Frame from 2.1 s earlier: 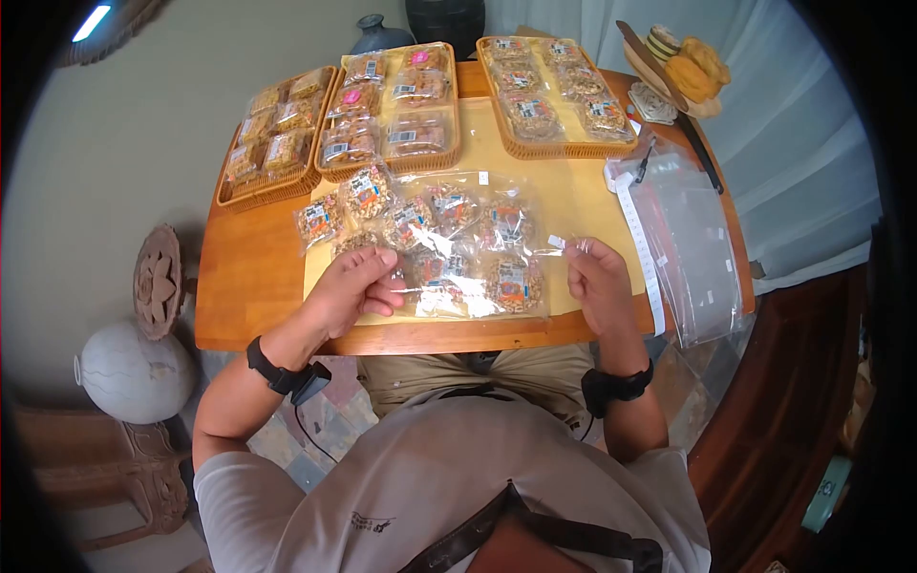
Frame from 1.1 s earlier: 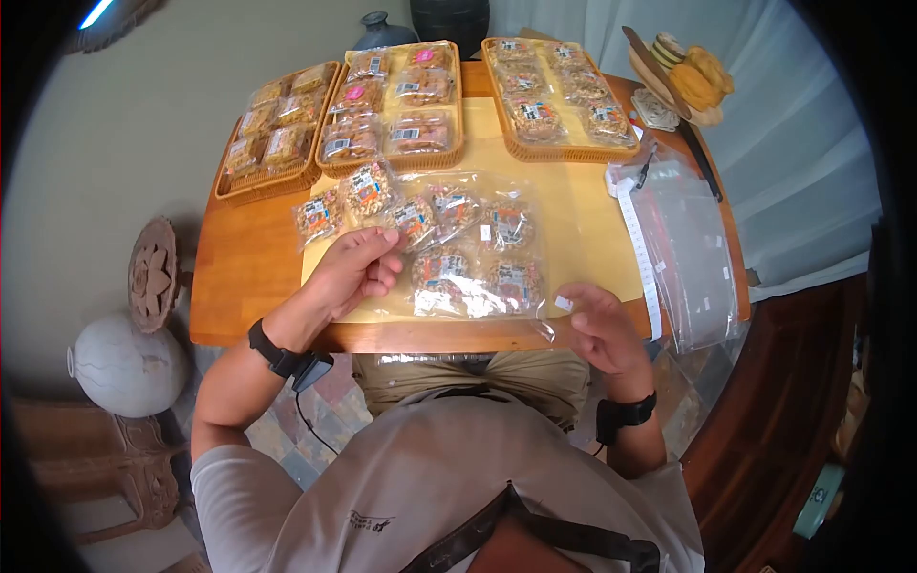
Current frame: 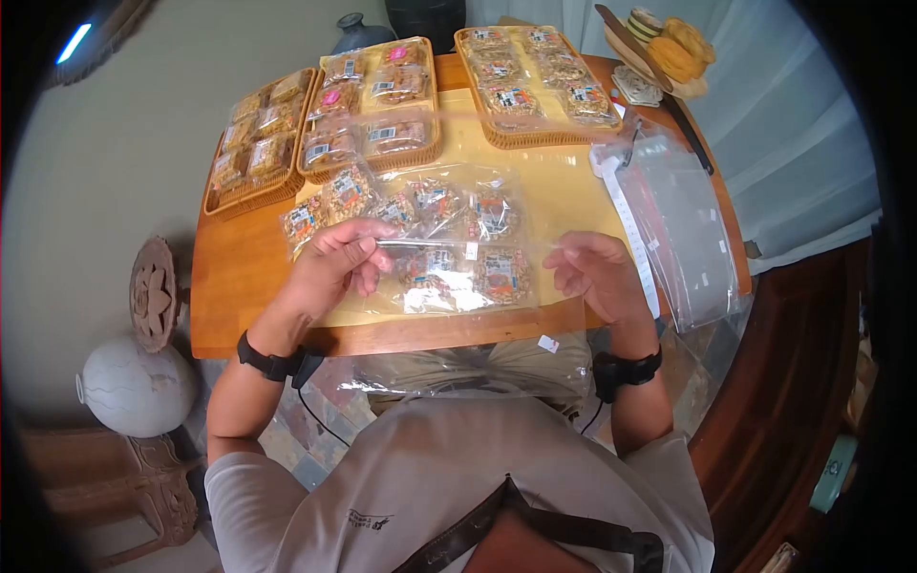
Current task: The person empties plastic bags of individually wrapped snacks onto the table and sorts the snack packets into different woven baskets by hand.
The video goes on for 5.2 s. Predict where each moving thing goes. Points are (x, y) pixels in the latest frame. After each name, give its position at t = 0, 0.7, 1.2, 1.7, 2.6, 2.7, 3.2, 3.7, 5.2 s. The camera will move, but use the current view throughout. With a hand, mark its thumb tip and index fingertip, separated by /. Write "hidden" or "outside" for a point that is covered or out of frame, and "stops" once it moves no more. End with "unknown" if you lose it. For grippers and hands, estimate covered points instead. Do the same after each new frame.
clear plastic bag: (466, 301) (562, 215) (681, 232) stops
wrapped round snack packet: (302, 221) (302, 221) (302, 221) (302, 221) (309, 238) (312, 235) (283, 207) (474, 66) (491, 41)
wrapped round snack packet: (393, 215) (393, 215) (393, 215) (393, 215) (385, 217) (384, 217) (437, 163) (507, 142) (523, 106)
left hand: (370, 240)/(388, 240) (398, 263)/(403, 227) (400, 263)/(408, 242) (363, 258)/(356, 220) (308, 266)/(292, 230) (311, 267)/(296, 234) (295, 224)/(280, 190) (482, 76)/(464, 49) (511, 71)/(508, 57)
right hand: (573, 248)/(555, 241) (678, 241)/(679, 230) (731, 282)/(742, 273) (542, 260)/(546, 238) (391, 229)/(406, 186) (391, 232)/(408, 193) (460, 180)/(461, 185) (528, 143)/(507, 127) (553, 114)/(531, 120)

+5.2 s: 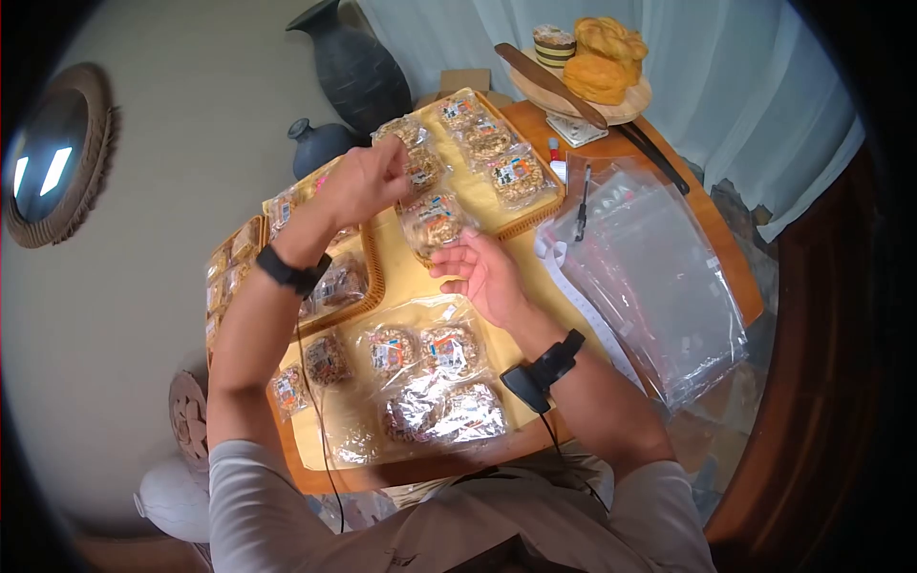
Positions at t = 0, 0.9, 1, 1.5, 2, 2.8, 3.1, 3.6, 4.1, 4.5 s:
wrapped round snack packet: (327, 358) (327, 358) (327, 358) (327, 358) (323, 360) (291, 379) (260, 386) (388, 279) (477, 124) (485, 131)
wrapped round snack packet: (289, 390) (289, 390) (289, 390) (289, 390) (289, 390) (288, 390) (268, 400) (399, 293) (440, 281) (440, 278)
wrapped round snack packet: (437, 228) (443, 232) (429, 208) (414, 160) stops
left hand: (412, 193)/(406, 174) (431, 264)/(429, 219) (420, 236)/(416, 192) (409, 186)/(411, 151) (310, 386)/(307, 343) (291, 406)/(273, 376) (269, 405)/(253, 380) (383, 326)/(364, 275) (477, 155)/(455, 121) (477, 153)/(458, 137)
right hand: (468, 228)/(450, 240) (442, 258)/(436, 268) (443, 258)/(436, 268) (440, 266)/(434, 274) (440, 264)/(436, 271) (441, 266)/(437, 276) (440, 266)/(436, 275) (447, 253)/(414, 262) (452, 259)/(431, 243) (454, 256)/(432, 244)

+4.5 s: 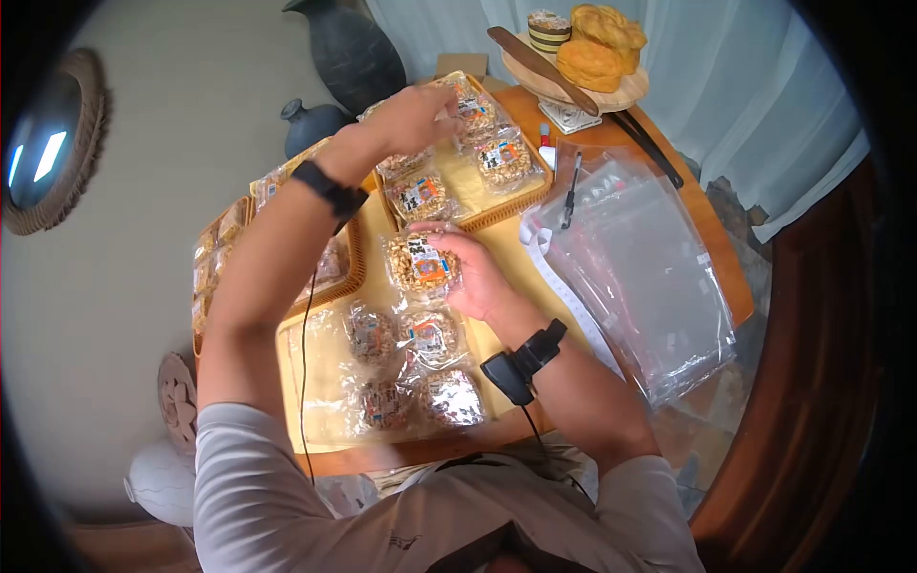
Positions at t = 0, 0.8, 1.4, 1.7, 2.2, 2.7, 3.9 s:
clear plastic bag: (387, 368) (387, 368) (387, 368) (387, 368) (387, 368) (387, 363) (393, 344)
wrapped round snack packet: (421, 262) (412, 91) (453, 87) stops
wrapped round snack packet: (430, 335) (430, 335) (430, 335) (430, 335) (430, 335) (430, 335) (409, 322)
left hand: (463, 136)/(445, 119) (397, 113)/(391, 80) (454, 98)/(438, 88) (433, 106)/(417, 94) (327, 297)/(324, 261) (309, 407)/(298, 380) (429, 439)/(421, 432)
right hand: (434, 239)/(413, 227) (452, 220)/(418, 230) (450, 225)/(420, 234) (450, 224)/(422, 235) (443, 229)/(418, 244) (410, 266)/(407, 264) (397, 267)/(392, 255)

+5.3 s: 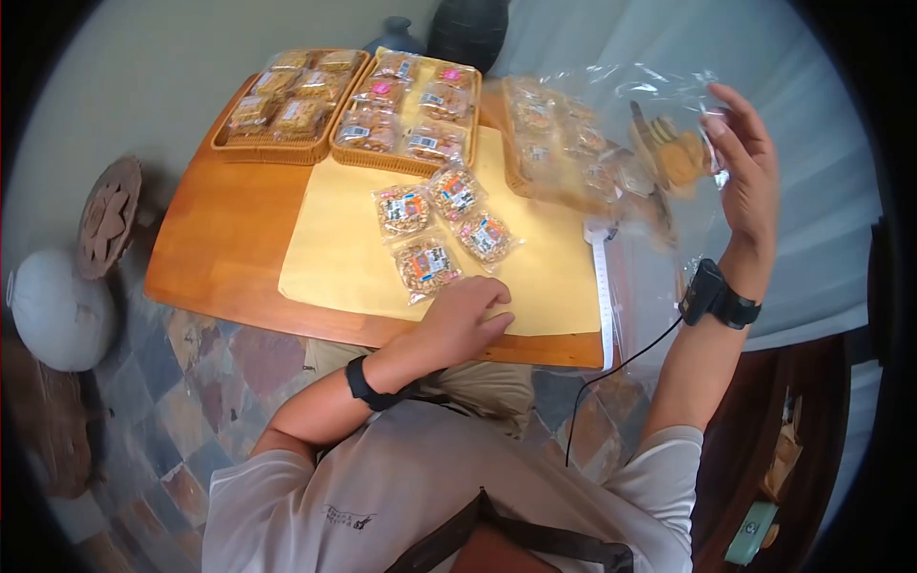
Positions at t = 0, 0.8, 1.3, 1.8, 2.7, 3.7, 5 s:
clear plastic bag: (609, 150) (487, 246) (474, 211) (472, 221) (525, 246) (502, 221) (498, 225)
left hand: (509, 321)/(504, 302) (446, 214)/(461, 226) (409, 249)/(416, 268) (392, 254)/(384, 264) (542, 98)/(522, 119) (455, 88)/(461, 108) (457, 105)/(463, 125)
right hand: (711, 119)/(706, 88) (581, 286)/(585, 268) (547, 275)/(545, 276) (539, 285)/(542, 283) (633, 301)/(634, 292) (649, 257)/(642, 247) (624, 237)/(613, 239)

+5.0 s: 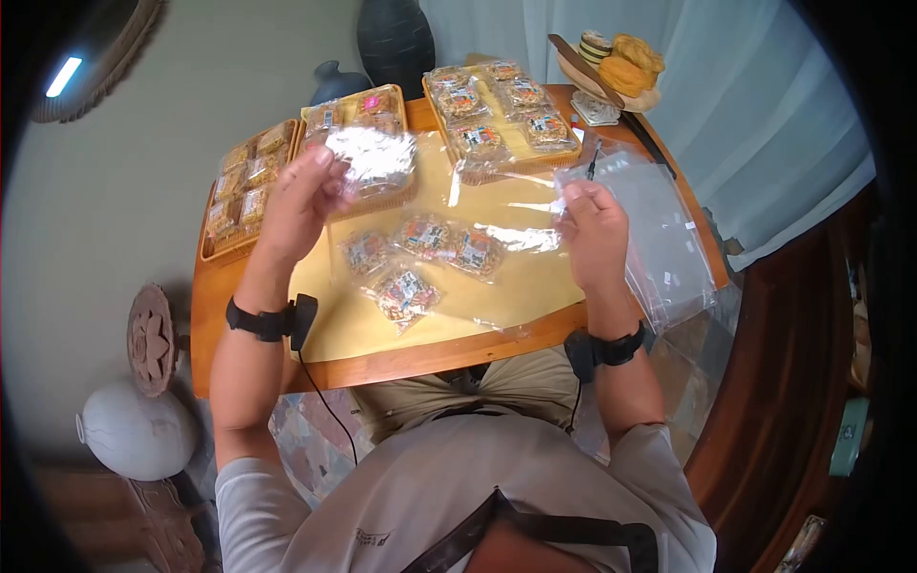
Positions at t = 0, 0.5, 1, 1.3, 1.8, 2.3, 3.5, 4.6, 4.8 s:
clear plastic bag: (447, 229) (456, 205) (444, 210) (436, 213) (438, 212) (437, 213) (423, 293) (415, 289) (413, 279)
left hand: (329, 155)/(350, 166) (349, 210)/(350, 220) (356, 224)/(338, 189) (335, 230)/(320, 215) (341, 237)/(339, 230) (329, 249)/(320, 226) (337, 279)/(353, 283) stops
right hand: (571, 185)/(563, 191) (565, 197)/(554, 194) (518, 262)/(519, 233) (527, 256)/(529, 229) (522, 256)/(523, 232) (520, 273)/(516, 240) (505, 299)/(500, 286) (490, 270)/(484, 275) (497, 258)/(488, 260)

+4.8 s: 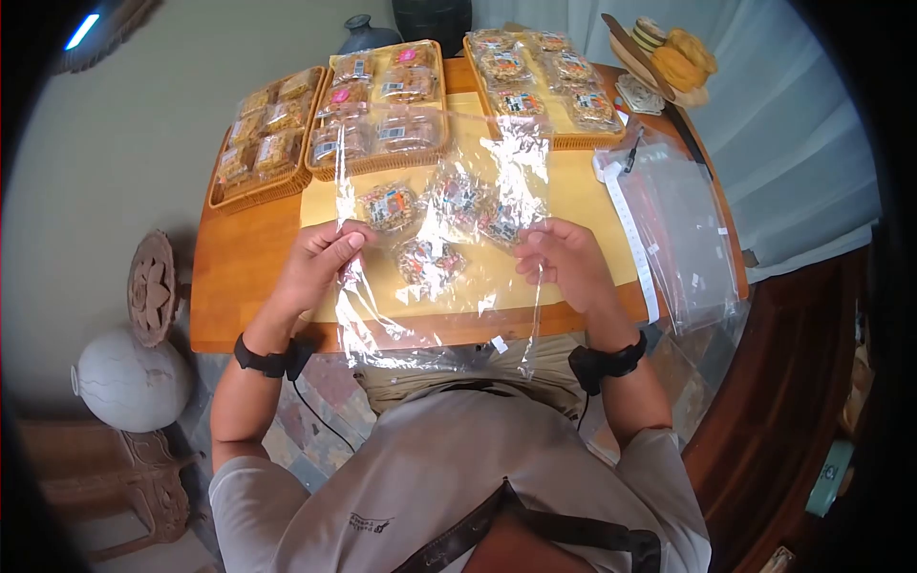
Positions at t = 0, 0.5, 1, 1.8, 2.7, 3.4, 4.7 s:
clear plastic bag: (441, 244) (443, 271) (455, 257) (679, 231) stops
wrapped round snack packet: (390, 209) (390, 209) (390, 209) (390, 209) (390, 209) (378, 203) (540, 89)
wrapped round snack packet: (506, 221) (506, 221) (506, 221) (506, 221) (506, 221) (503, 218) (540, 131)
left hand: (360, 237)/(373, 240) (339, 219)/(358, 217) (384, 240)/(392, 227) (667, 158)/(667, 136) (659, 196)/(663, 166) (379, 226)/(363, 181) (536, 100)/(526, 94)
right hand: (533, 232)/(522, 232) (560, 223)/(538, 224) (553, 239)/(552, 227) (734, 282)/(746, 271) (714, 269)/(730, 251) (507, 236)/(525, 202) (551, 132)/(544, 131)

